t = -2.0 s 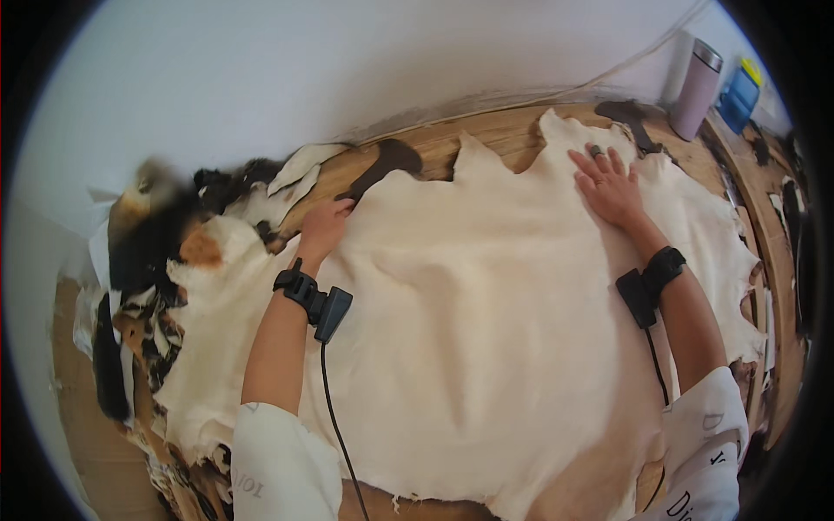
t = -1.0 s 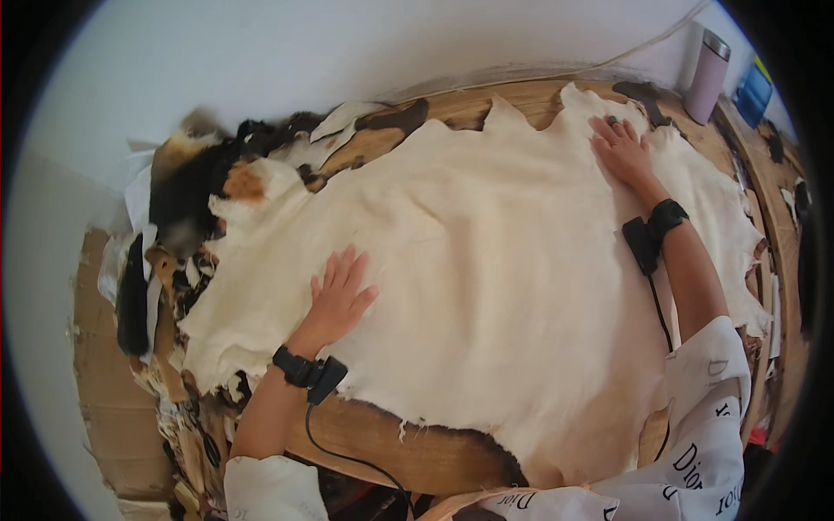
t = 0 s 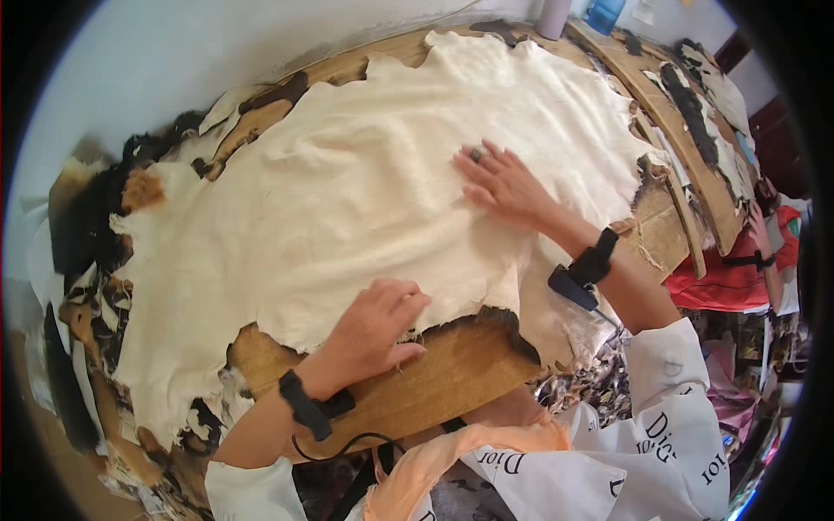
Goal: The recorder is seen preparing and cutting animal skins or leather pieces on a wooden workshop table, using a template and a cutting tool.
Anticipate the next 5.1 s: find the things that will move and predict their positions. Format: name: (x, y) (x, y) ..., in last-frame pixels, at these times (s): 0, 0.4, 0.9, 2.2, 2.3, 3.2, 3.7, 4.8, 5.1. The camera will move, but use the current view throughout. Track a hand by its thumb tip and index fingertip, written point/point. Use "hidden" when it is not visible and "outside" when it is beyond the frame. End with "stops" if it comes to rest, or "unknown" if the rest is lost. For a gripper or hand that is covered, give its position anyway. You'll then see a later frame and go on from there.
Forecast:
large animal hide with cream underside and black-brown fur: (384, 202) (384, 210) (400, 206) (406, 215) (440, 180) stops
left hand: (416, 342)/(423, 302) (411, 339)/(422, 328) (404, 357)/(401, 345) (466, 356)/(484, 352) (458, 373)/(467, 374) (243, 248)/(221, 230) (249, 263)/(234, 237) (552, 182)/(553, 167) (567, 152)/(563, 143)
right hand: (469, 190)/(460, 153) (474, 203)/(464, 169) (470, 200)/(462, 164) (516, 200)/(507, 167) (515, 198)/(505, 165) (532, 210)/(525, 174) (523, 188)/(520, 149) (770, 348)/(771, 358) (762, 325)/(767, 329)

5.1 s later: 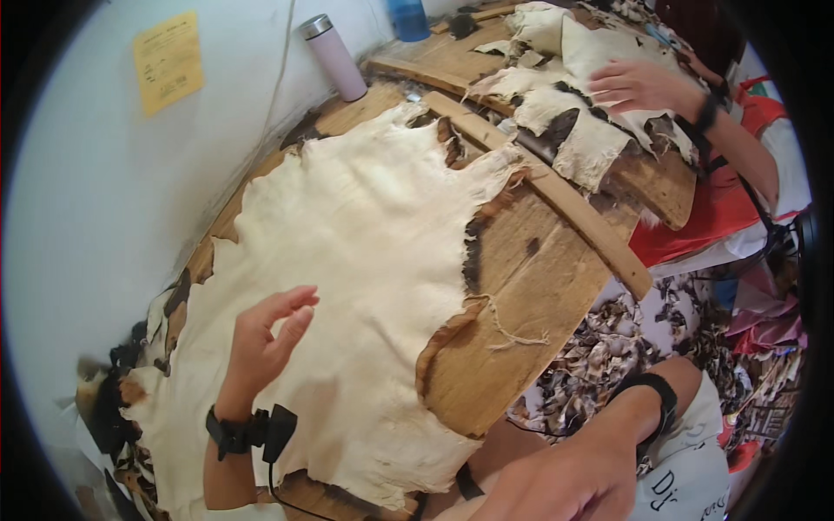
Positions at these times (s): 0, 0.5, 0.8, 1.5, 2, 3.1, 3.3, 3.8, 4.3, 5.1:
large animal hide with cream underside and black-brown fur: (313, 326) (313, 326) (313, 326) (317, 308) (316, 308) (292, 319) (299, 322) (311, 300) stops
left hand: (298, 312)/(303, 295) (352, 239)/(352, 218) (375, 250)/(369, 217) (379, 249)/(370, 216) (379, 342)/(384, 307) (392, 343)/(382, 291) (394, 341)/(384, 290) (419, 414)/(447, 380) (460, 309)/(455, 259) (293, 407)/(282, 379)
right hand: outside (499, 338)/(484, 330) (448, 322)/(441, 313) (473, 347)/(468, 339) (413, 359)/(400, 352) (443, 444)/(460, 445) (446, 444)/(463, 445) (482, 289)/(487, 279) (490, 308)/(493, 300) (497, 371)/(507, 365)

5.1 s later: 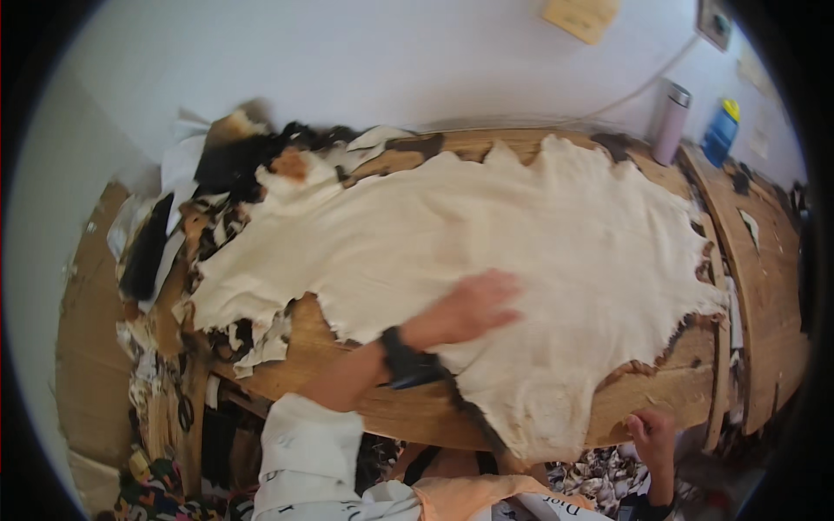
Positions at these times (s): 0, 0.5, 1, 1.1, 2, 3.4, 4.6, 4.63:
large animal hide with cream underside and black-brown fur: (482, 247) (481, 256) (502, 277) (500, 273) (464, 265) (520, 236) (502, 255) (500, 251)
left hand: (511, 321)/(514, 294) (216, 314)/(196, 311) (205, 301)/(203, 302) (205, 294)/(206, 293) (187, 212)/(184, 200) (470, 191)/(478, 163) (493, 132)/(503, 135) (492, 133)/(503, 135)
right hand: (631, 421)/(634, 423) (610, 397)/(614, 405) (603, 395)/(602, 405) (602, 393)/(601, 406) (624, 131)/(598, 144) (714, 254)/(711, 263) (690, 211)/(691, 191) (688, 208)/(689, 186)

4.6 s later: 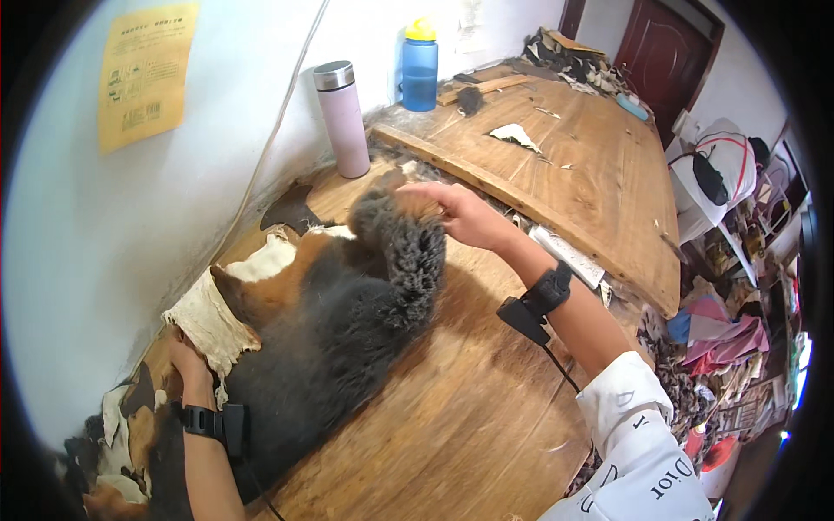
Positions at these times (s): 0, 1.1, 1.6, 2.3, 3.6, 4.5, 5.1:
large animal hide with cream underside and black-brown fur: (297, 358) (316, 345) (312, 348) (284, 378) (290, 383) (261, 383) (261, 383)
left hand: (176, 321)/(187, 308) (193, 314)/(200, 307) (154, 311)/(169, 301) (172, 482)/(166, 475) outside/(195, 515) (219, 483)/(201, 458) (302, 442)/(261, 412)
right hand: (425, 217)/(409, 191) (495, 251)/(494, 246) (483, 215)/(469, 202) (508, 232)/(486, 223) (497, 211)/(485, 210) (320, 372)/(304, 347) (324, 417)/(297, 397)

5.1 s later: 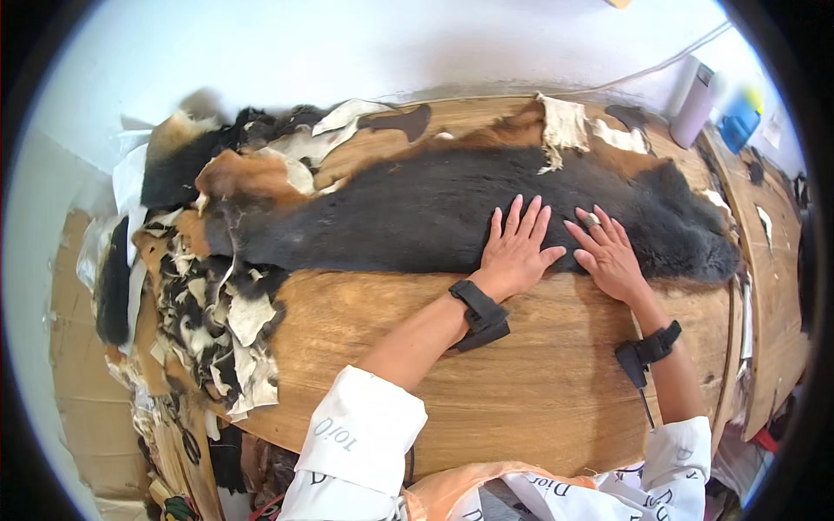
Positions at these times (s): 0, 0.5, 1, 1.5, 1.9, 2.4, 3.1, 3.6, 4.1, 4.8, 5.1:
large animal hide with cream underside and black-brown fur: (456, 208) (456, 208) (456, 208) (456, 208) (462, 226) (498, 200) (529, 261) (473, 247) (488, 272) stops
left hand: (557, 251)/(542, 206) (324, 234)/(319, 212) (319, 237)/(312, 219) (289, 213)/(286, 209) (268, 200)/(262, 185) (263, 176)/(263, 174) (217, 316)/(217, 311) (263, 323)/(264, 316) (349, 320)/(341, 272) (137, 281)/(143, 278) (139, 247)/(147, 241)
right hand: (579, 252)/(571, 223) (580, 247)/(575, 218) (675, 231)/(679, 210) (667, 185)/(670, 178) (602, 129)/(601, 134) (743, 149)/(740, 150) outside/(646, 516) (634, 476)/(635, 471) (528, 317)/(554, 265) (557, 316)/(569, 263) (560, 317)/(579, 266)

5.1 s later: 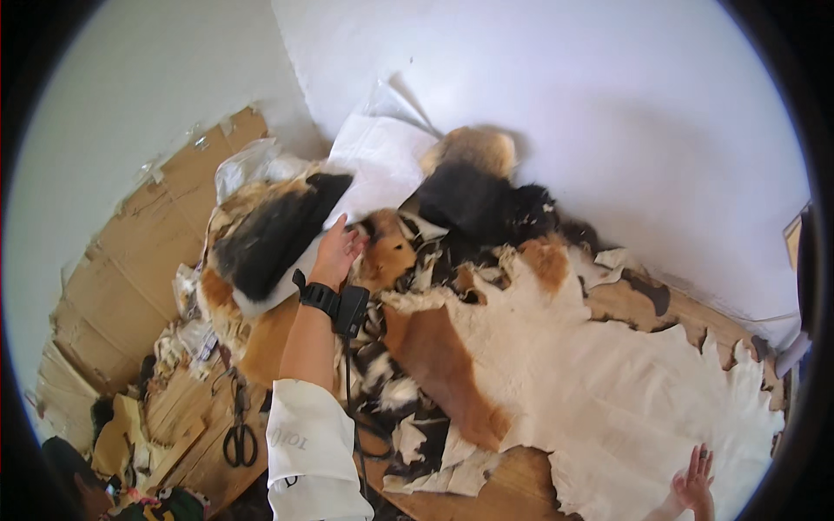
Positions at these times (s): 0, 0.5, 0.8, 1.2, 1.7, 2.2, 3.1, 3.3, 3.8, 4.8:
white paper pattern template: (380, 163) (382, 127) (470, 85) (701, 363) (664, 355) (695, 434) (669, 443) (667, 440) (699, 451) (707, 473)
left hand: (342, 216)/(348, 218) (321, 171)/(332, 166) (418, 132)/(434, 112) (652, 323)/(660, 321) (648, 291)/(668, 261) (717, 464)/(731, 445) (589, 461)/(578, 465) (585, 462)/(575, 468) (581, 460)/(573, 465) (574, 458)/(566, 460)
right hand: (677, 481)/(699, 449) (671, 486)/(696, 455) (665, 488)/(691, 458) (671, 481)/(683, 456) (716, 513)/(718, 504) (720, 508)/(721, 499) (676, 418)/(680, 394) (670, 419)/(676, 390) unknown

